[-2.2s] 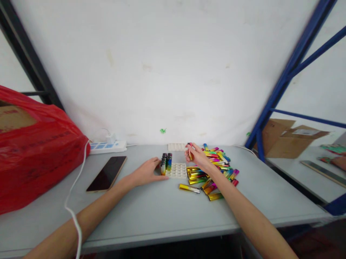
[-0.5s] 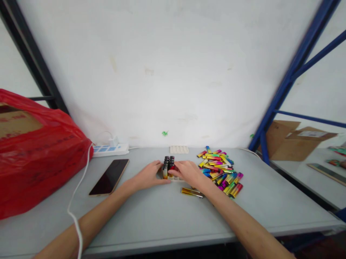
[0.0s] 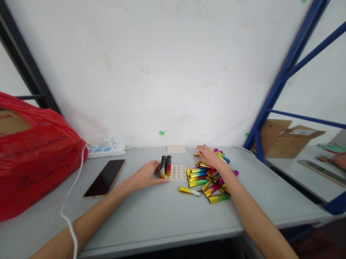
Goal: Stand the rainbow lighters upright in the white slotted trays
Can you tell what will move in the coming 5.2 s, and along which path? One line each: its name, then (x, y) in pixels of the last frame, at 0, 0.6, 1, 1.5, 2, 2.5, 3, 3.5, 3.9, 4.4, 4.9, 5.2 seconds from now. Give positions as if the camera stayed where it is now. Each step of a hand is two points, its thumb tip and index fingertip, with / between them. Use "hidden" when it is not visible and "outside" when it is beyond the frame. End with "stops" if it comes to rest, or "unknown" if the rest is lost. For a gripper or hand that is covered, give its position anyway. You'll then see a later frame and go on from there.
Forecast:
red and gold lighter: hidden (195, 155) (194, 150) (185, 149) (186, 152) (189, 156) (178, 168) (168, 170) (168, 173) stops
blue and gold lighter: (205, 148) (205, 148) (205, 148) (205, 148) (205, 148) (205, 148) (205, 148) (205, 148) (203, 148) (200, 147) (191, 152) (190, 155)
right hand: (200, 153)/(194, 149) (192, 156)/(193, 155) (196, 141)/(197, 146) (187, 150)/(190, 149) (180, 151)/(182, 155) (181, 151)/(187, 162) (172, 166)/(181, 172) (165, 175)/(171, 170) (199, 149)/(198, 146) (203, 150)/(198, 146) (187, 147)/(188, 153) (187, 148)/(192, 160)

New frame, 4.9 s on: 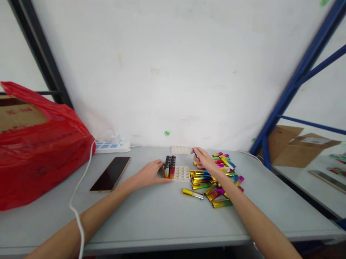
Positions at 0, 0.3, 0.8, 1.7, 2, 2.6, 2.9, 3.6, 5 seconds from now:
blue and gold lighter: (196, 154) (195, 156) (189, 158) (178, 162) stops
red and gold lighter: hidden hidden hidden hidden hidden (212, 155) (202, 149) (194, 158) (178, 166)
right hand: (192, 148)/(192, 154) (192, 150)/(196, 161) (187, 150)/(182, 160) (177, 166)/(176, 162) (206, 157)/(202, 154) (209, 155)/(208, 156) (200, 149)/(201, 150) (185, 155)/(192, 164) (180, 172)/(185, 175)

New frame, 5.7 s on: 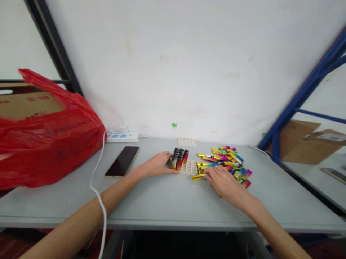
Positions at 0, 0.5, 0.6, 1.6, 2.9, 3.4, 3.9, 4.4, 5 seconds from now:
silver and gold lighter: (202, 176) (203, 148) (203, 152) (198, 152) (185, 160) stops
blue and gold lighter: hidden hidden hidden hidden hidden (215, 159) (212, 148) (210, 151) (212, 151)
right hand: (206, 176)/(204, 179) (204, 138)/(204, 143) (202, 143)/(202, 147) (199, 146)/(194, 155) (206, 164)/(208, 166) (208, 165)/(207, 163) (205, 148)/(205, 146) (203, 145)/(202, 156) (199, 150)/(203, 158)

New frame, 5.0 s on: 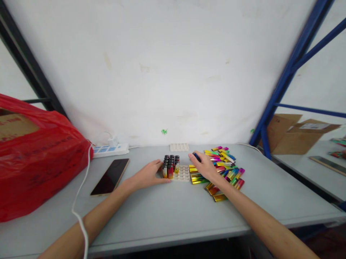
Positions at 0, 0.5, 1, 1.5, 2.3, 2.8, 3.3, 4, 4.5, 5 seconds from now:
blue and gold lighter: (197, 157) (182, 169) (177, 168) (177, 168) (177, 168) (177, 168) (177, 168) hidden hidden hidden
silver and gold lighter: hidden hidden hidden (198, 159) (196, 151) (195, 154) (181, 169) (177, 169) (175, 171) (175, 171)
right hand: (189, 155)/(195, 163) (180, 166)/(186, 172) (185, 162)/(187, 165) (199, 159)/(199, 160) (195, 145)/(194, 155) (192, 146)/(191, 160) (177, 165)/(181, 168) (174, 169)/(180, 169) (210, 152)/(206, 149) (206, 148)/(204, 148)

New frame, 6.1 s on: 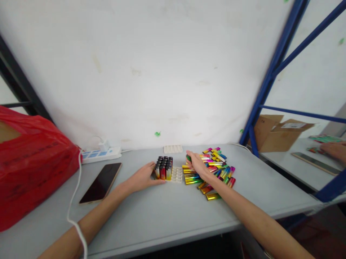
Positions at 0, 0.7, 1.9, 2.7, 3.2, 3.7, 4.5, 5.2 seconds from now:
green and gold lighter: (189, 158) (178, 161) (175, 161) stops
magenta and gold lighter: hidden hidden hidden (202, 146) (193, 152) (193, 155) (177, 165) (175, 166)
right hand: (186, 149)/(191, 163) (178, 158)/(180, 159) (205, 152)/(200, 148) (200, 146)/(198, 146) (192, 144)/(190, 153) (187, 154)/(192, 160) (173, 165)/(179, 166) (212, 153)/(210, 153)

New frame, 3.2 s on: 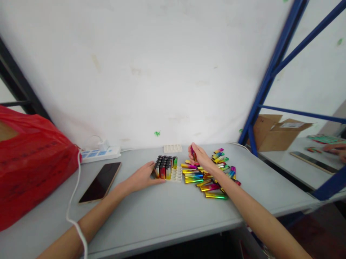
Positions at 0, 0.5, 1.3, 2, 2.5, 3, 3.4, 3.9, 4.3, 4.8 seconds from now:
magenta and gold lighter: (193, 152) (193, 154) (177, 164) stops
magenta and gold lighter: (219, 151) (219, 151) (219, 151) (213, 153) (209, 154) (201, 147) (188, 152) (189, 156) (190, 158) (179, 167)
right hand: (192, 143)/(190, 153) (186, 153)/(191, 159) (173, 165)/(179, 166) (211, 152)/(210, 152) (204, 156)/(207, 152) (199, 147)/(198, 146) (186, 154)/(186, 149) (182, 154)/(188, 162) (183, 156)/(190, 164) (177, 163)/(185, 169)

